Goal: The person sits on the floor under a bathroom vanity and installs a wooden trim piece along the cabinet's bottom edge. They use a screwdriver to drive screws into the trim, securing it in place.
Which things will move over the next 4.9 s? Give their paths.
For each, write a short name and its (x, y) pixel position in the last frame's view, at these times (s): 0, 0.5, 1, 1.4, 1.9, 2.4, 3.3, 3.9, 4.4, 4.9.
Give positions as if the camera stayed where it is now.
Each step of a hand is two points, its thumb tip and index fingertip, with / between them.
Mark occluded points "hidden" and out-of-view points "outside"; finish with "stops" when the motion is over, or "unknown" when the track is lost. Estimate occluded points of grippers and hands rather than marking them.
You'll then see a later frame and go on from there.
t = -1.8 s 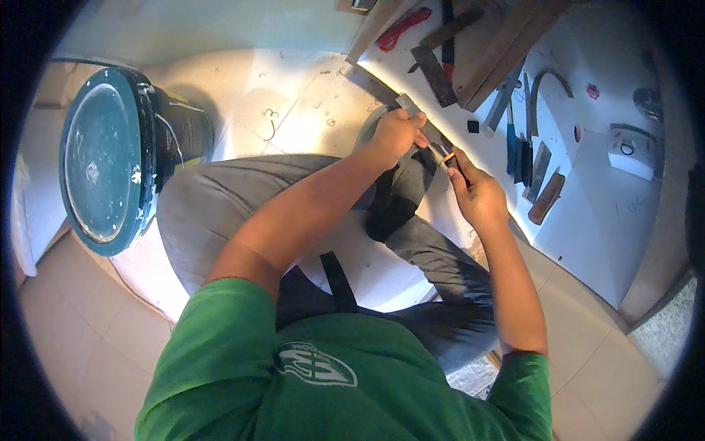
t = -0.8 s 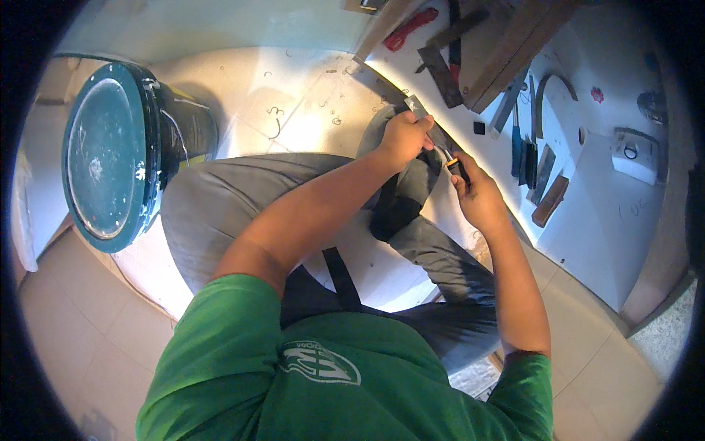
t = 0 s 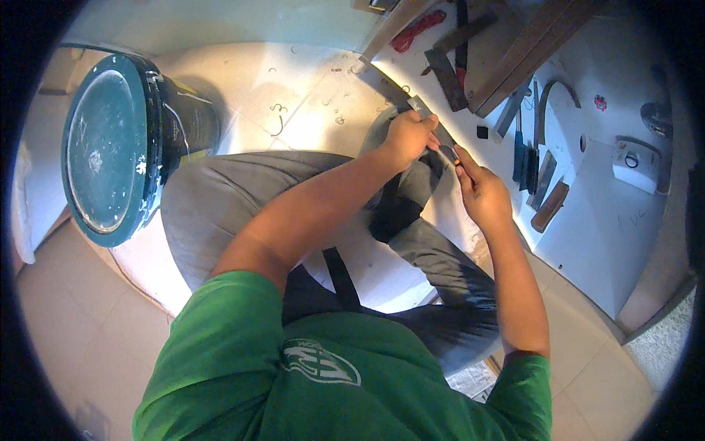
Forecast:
chisel with black and yellow handle: (448, 155) (448, 149) (452, 153) (450, 150) (447, 148) (447, 145) (440, 138) (477, 186) (475, 190) (470, 172)
left hand: (438, 116)/(432, 127) (435, 109)/(429, 121) (439, 113)/(432, 127) (435, 111)/(432, 123) (434, 108)/(429, 121) (433, 105)/(426, 118) (426, 97)/(420, 110) (411, 92)/(408, 104) (408, 90)/(404, 102) (412, 113)/(407, 113)
right hand: (460, 169)/(458, 148) (458, 163)/(456, 140) (464, 169)/(461, 145) (461, 164)/(458, 140) (458, 162)/(456, 139) (458, 159)/(455, 135) (451, 152)/(450, 127) (471, 203)/(476, 192) (469, 200)/(474, 196) (467, 184)/(473, 163)

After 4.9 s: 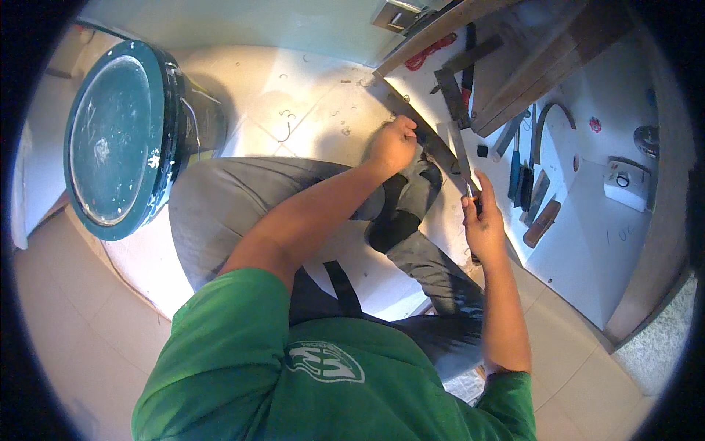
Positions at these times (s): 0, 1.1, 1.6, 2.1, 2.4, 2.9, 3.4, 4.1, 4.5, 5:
chisel with black and yellow handle: (468, 187) (450, 155) (450, 152) (453, 154) (453, 156) (450, 149) (455, 158) (451, 152) (448, 145) (440, 137)
left hand: (415, 129)/(410, 128) (430, 113)/(428, 125) (426, 110)/(429, 123) (428, 111)/(428, 127) (428, 111)/(427, 127) (425, 109)/(425, 124) (433, 115)/(430, 133) (428, 107)/(427, 125) (424, 104)/(423, 121) (418, 97)/(417, 113)
right hand: (465, 198)/(471, 179) (471, 200)/(475, 183) (463, 186)/(469, 159) (467, 181)/(472, 161) (466, 180)/(470, 160) (465, 176)/(468, 156) (468, 183)/(472, 164) (466, 177)/(470, 157) (463, 172)/(467, 152) (456, 164)/(459, 144)

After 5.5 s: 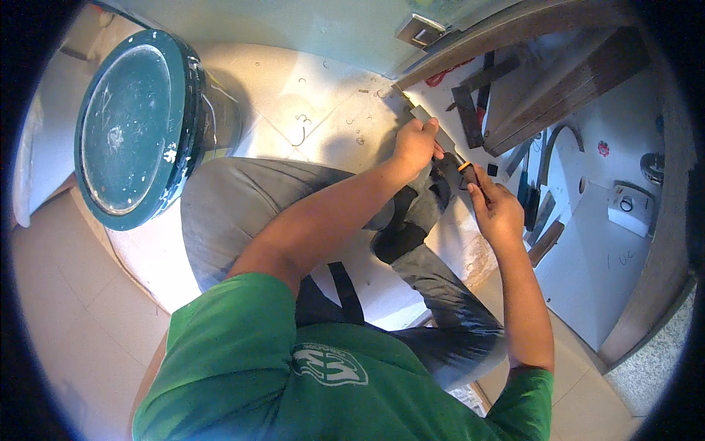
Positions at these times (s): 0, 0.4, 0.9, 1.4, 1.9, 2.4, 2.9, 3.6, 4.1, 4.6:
chisel with black and yellow handle: (458, 160) (453, 157) (449, 151) (448, 151) (447, 149) (444, 147) (441, 143) (461, 182) (440, 243) (440, 241)
left hand: (436, 117)/(435, 134) (433, 115)/(431, 130) (428, 109)/(427, 124) (427, 109)/(424, 125) (421, 109)/(416, 124) (420, 105)/(417, 117) (414, 104)/(412, 114) (401, 99)/(385, 95) (373, 94)/(362, 102) (402, 94)/(401, 98)
right hand: (472, 188)/(476, 167) (466, 187)/(472, 167) (462, 181)/(466, 160) (460, 179)/(465, 158) (459, 177)/(465, 158) (453, 174)/(461, 155) (451, 174)/(458, 153) (469, 213)/(477, 193) (442, 274)/(451, 257) (441, 270)/(449, 254)

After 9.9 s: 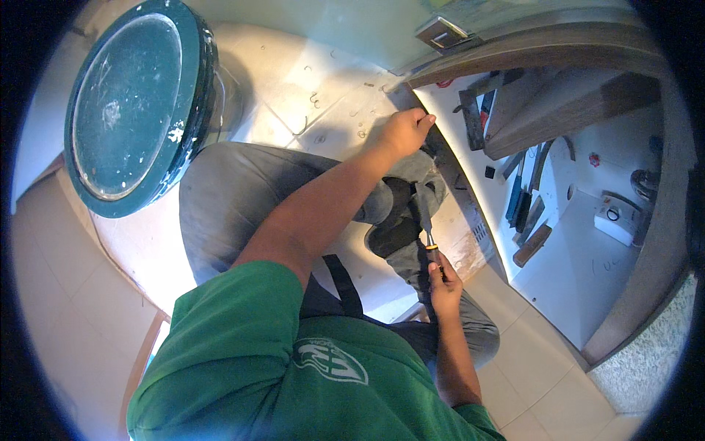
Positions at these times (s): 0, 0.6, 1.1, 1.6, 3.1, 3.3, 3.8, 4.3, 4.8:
chisel with black and yellow handle: (430, 238) (447, 234) (441, 225) (377, 161) (355, 151) (351, 147) (353, 150) (354, 151) (370, 166)
left hand: (432, 116)/(423, 125) (411, 117)/(407, 117) (432, 191)/(419, 193) (388, 157)/(379, 152) (372, 140)/(357, 137) (365, 136)/(354, 134) (371, 139)/(358, 139) (371, 140)/(358, 139) (382, 152)/(371, 155)
right hand: (432, 265)/(438, 253) (439, 264)/(446, 257) (423, 253)/(416, 246) (406, 247)/(408, 231) (467, 338)/(478, 334) stops

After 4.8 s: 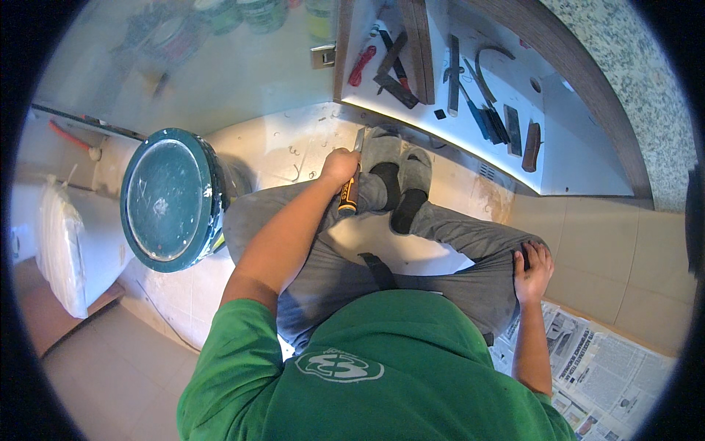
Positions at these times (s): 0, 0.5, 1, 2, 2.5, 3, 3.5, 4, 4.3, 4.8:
chisel with black and yellow handle: (354, 171) (357, 169) (364, 164) (363, 164) (364, 164) (362, 164) (355, 166) (350, 172) (374, 176) (431, 195)
left hand: (354, 155)/(351, 164) (357, 150)/(352, 159) (363, 146)/(358, 152) (361, 146)/(358, 148) (362, 145)/(358, 149) (362, 145)/(357, 149) (361, 147)/(355, 155) (363, 160)/(352, 165) (383, 161)/(380, 170) (428, 178)/(440, 186)
right hand: (519, 254)/(527, 244) (521, 252)/(529, 243) (524, 248)/(533, 241) (524, 248)/(532, 240) (525, 248)/(532, 240) (524, 248)/(532, 241) (522, 250)/(531, 241) (518, 252)/(526, 243) (516, 253)/(524, 245) (443, 245)/(434, 233)

